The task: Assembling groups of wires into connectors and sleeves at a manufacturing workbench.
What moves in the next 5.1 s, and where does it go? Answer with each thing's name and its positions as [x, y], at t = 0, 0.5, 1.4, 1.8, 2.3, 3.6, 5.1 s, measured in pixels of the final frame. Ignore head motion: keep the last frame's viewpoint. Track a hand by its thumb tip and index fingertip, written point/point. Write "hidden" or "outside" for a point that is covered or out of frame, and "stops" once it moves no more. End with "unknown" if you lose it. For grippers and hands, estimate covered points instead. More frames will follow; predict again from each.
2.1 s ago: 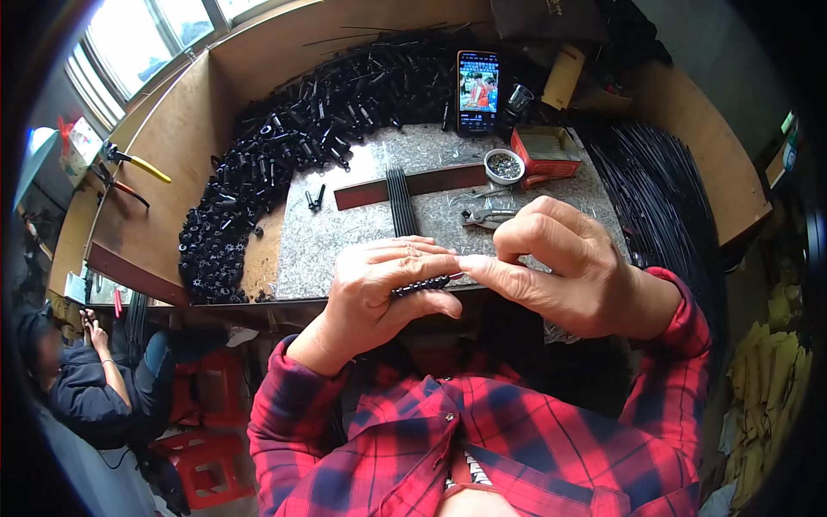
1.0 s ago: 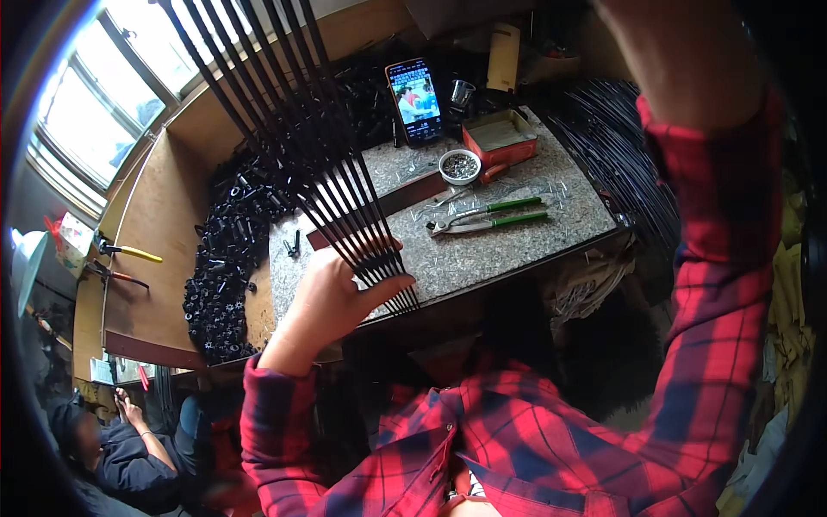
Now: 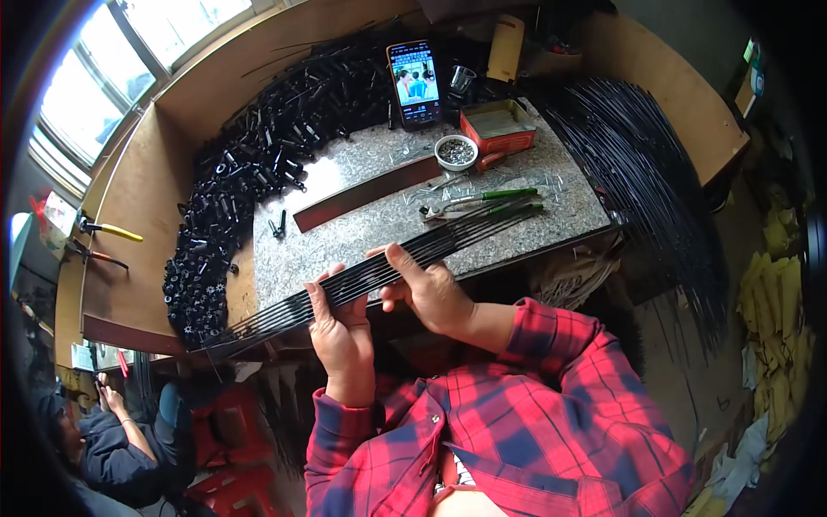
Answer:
bundle of thin black metal ribs: [372, 274] [455, 177] [406, 254] [403, 239] [403, 296] [395, 321] [404, 322]
left hand: [302, 289]/[324, 271] [434, 345]/[448, 327] [497, 328]/[507, 282] [461, 299]/[465, 255] [386, 258]/[397, 221] [363, 283]/[369, 271] [255, 220]/[251, 218]
right hand: [395, 245]/[371, 260] [417, 225]/[417, 234] [403, 321]/[413, 314] [413, 329]/[419, 323] [405, 342]/[405, 331] [387, 300]/[381, 294] [386, 292]/[393, 304]

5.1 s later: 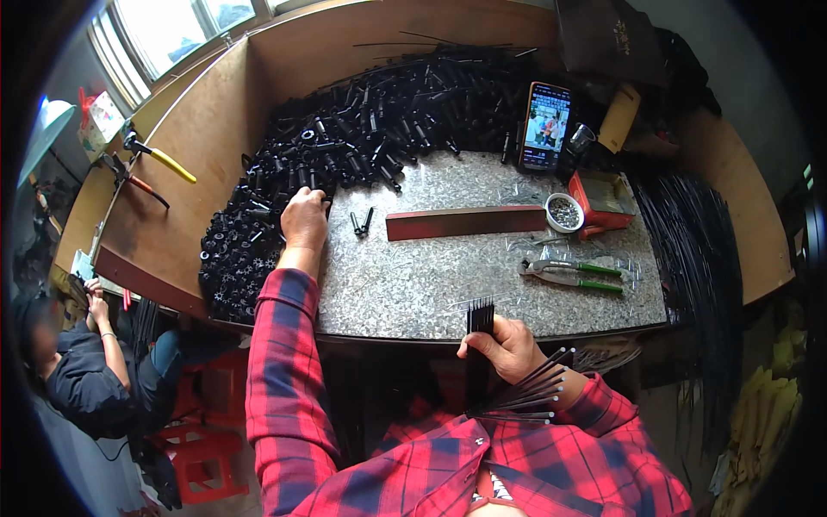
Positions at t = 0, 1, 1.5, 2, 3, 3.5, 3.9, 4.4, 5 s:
bundle of thin black metal ribs: [478, 368] [475, 372] [474, 371] [474, 370] [472, 365] [470, 368] [470, 371] stops
small black notched plastic connector: hidden [426, 287] [436, 291] [446, 287] [452, 292] [448, 296] [451, 297] [440, 300] [432, 302]
left hand: [327, 203]/[323, 199] [411, 285]/[416, 269] [427, 285]/[436, 266] [437, 288]/[445, 263] [446, 316]/[448, 287] [448, 321]/[452, 297] [449, 325]/[453, 299] [435, 321]/[451, 306] [423, 322]/[445, 305]
right hand: [471, 335]/[469, 347] [464, 332]/[464, 342] [465, 331]/[463, 344] [464, 331]/[461, 344] [460, 336]/[457, 335] [459, 346]/[454, 334] [459, 347]/[456, 342] [452, 351]/[459, 348] [453, 345]/[451, 352]

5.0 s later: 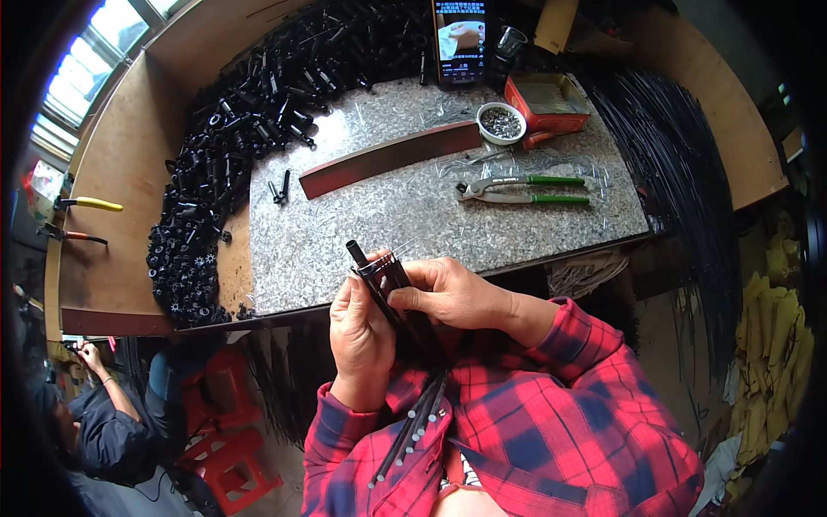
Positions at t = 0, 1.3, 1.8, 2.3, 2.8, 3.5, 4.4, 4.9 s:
black plastic tubular sleeve: hidden hidden hidden hidden [308, 125] [364, 217] [363, 236] [354, 235]
left hand: [351, 282]/[374, 256] [347, 280]/[375, 254] [361, 271]/[386, 260] [356, 270]/[390, 244] [353, 277]/[387, 247] [355, 278]/[386, 248] [367, 277]/[397, 246] [368, 282]/[407, 263]
right hand: [391, 299]/[394, 306] [388, 298]/[385, 305] [409, 305]/[414, 291] [321, 137]/[338, 130] [324, 128]/[333, 121] [370, 184]/[360, 192] [359, 229]/[338, 206] [346, 235]/[335, 199]

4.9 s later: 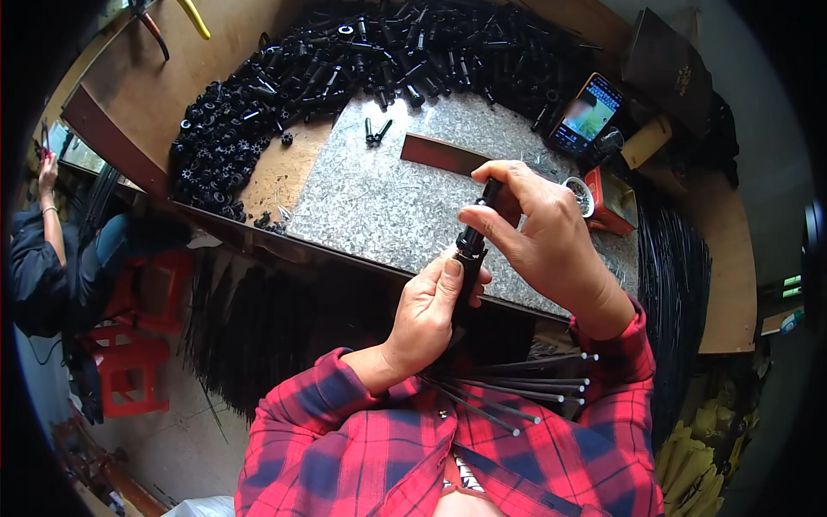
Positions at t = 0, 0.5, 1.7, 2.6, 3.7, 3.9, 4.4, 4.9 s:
bundle of thin black metal ribs: [455, 323] [450, 320] [446, 321] [434, 314] [415, 294] [408, 292] [407, 273] [373, 250]
black plastic tubular sleeve: [479, 216] [471, 221] [458, 217] [426, 208] [411, 208] [401, 205] [397, 193] [386, 189]
left hand: [459, 262]/[489, 264] [449, 255]/[480, 269] [440, 251]/[468, 266] [414, 246]/[441, 233] [404, 252]/[429, 222] [398, 249]/[423, 222] [409, 225]/[438, 209] [375, 241]/[384, 221]
right hand: [472, 212]/[482, 177] [463, 214]/[475, 190] [462, 269]/[466, 238] [437, 265]/[439, 276] [434, 268]/[425, 279] [427, 269]/[417, 274] [420, 256]/[416, 263] [394, 255]/[409, 260]

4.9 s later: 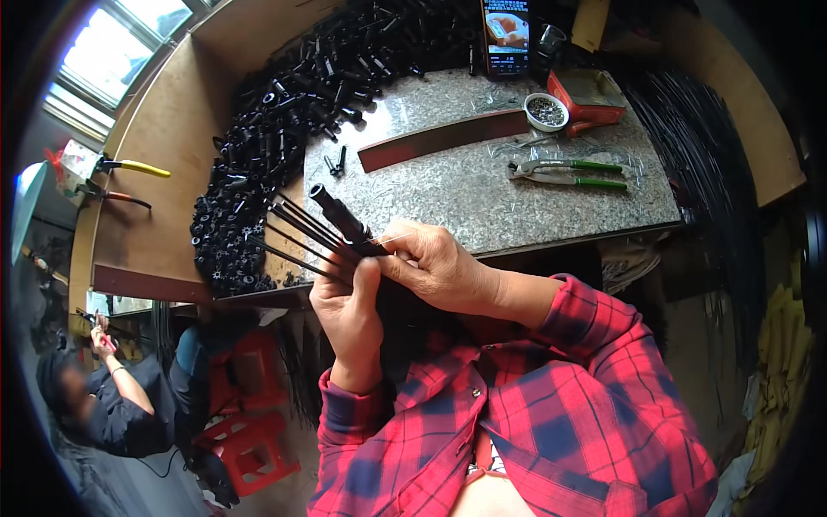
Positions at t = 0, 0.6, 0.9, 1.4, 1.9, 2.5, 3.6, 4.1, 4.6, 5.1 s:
bundle of thin black metal ribs: [355, 268] [349, 285] [344, 291] [344, 264] [321, 284] [320, 300] [315, 313] [318, 314] [316, 321] [329, 313]
black plastic tubular sleeve: [340, 216] [330, 238] [332, 244] [316, 224] [298, 267] [300, 285] [294, 305] [297, 305] [296, 313] [325, 302]
left hand: [351, 261]/[354, 240] [365, 266]/[349, 248] [356, 275]/[347, 248] [373, 258]/[318, 230] [349, 270]/[321, 254] [358, 280]/[333, 274] [352, 296]/[324, 291] [351, 295]/[323, 291] [350, 302]/[324, 299] [371, 294]/[359, 293]
right hand: [375, 263]/[393, 259] [383, 278]/[394, 267] [383, 284]/[393, 273] [367, 263]/[378, 252] [358, 277]/[362, 277] [358, 291]/[368, 283] [342, 309]/[344, 284] [343, 307]/[345, 286] [353, 320]/[342, 309] [374, 309]/[364, 299]

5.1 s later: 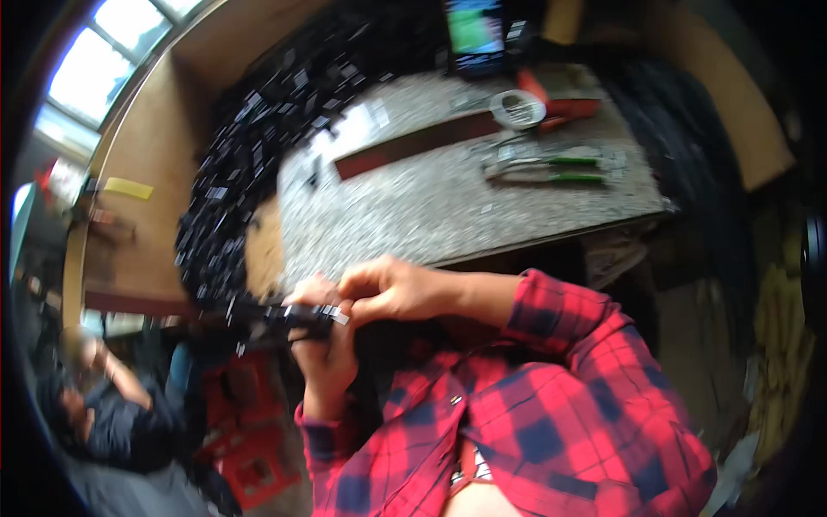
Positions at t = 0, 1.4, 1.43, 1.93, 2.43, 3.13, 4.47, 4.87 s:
bundle of thin black metal ribs: [304, 326] hidden hidden [344, 303] [339, 304] [337, 305] [352, 293] [338, 294]
black plastic tubular sleeve: [300, 315] hidden hidden [345, 296] [336, 297] [336, 298] [356, 283] [340, 285]
green-handled pincers: [548, 168] [510, 187] [508, 190] [512, 209] [467, 260] [460, 307] [467, 284] [459, 293]
left hand: [343, 305]/[330, 305] [345, 266]/[353, 283] [349, 264]/[354, 288] [413, 328]/[365, 253] [410, 333]/[367, 259] [392, 335]/[388, 287] [410, 328]/[388, 261] [395, 332]/[378, 264]
right hand: [348, 320]/[338, 310] [500, 222]/[513, 205] [497, 233]/[508, 212] [534, 202]/[545, 186] [492, 255]/[503, 231] [485, 316]/[483, 292] [499, 304]/[473, 282] [481, 317]/[489, 299]

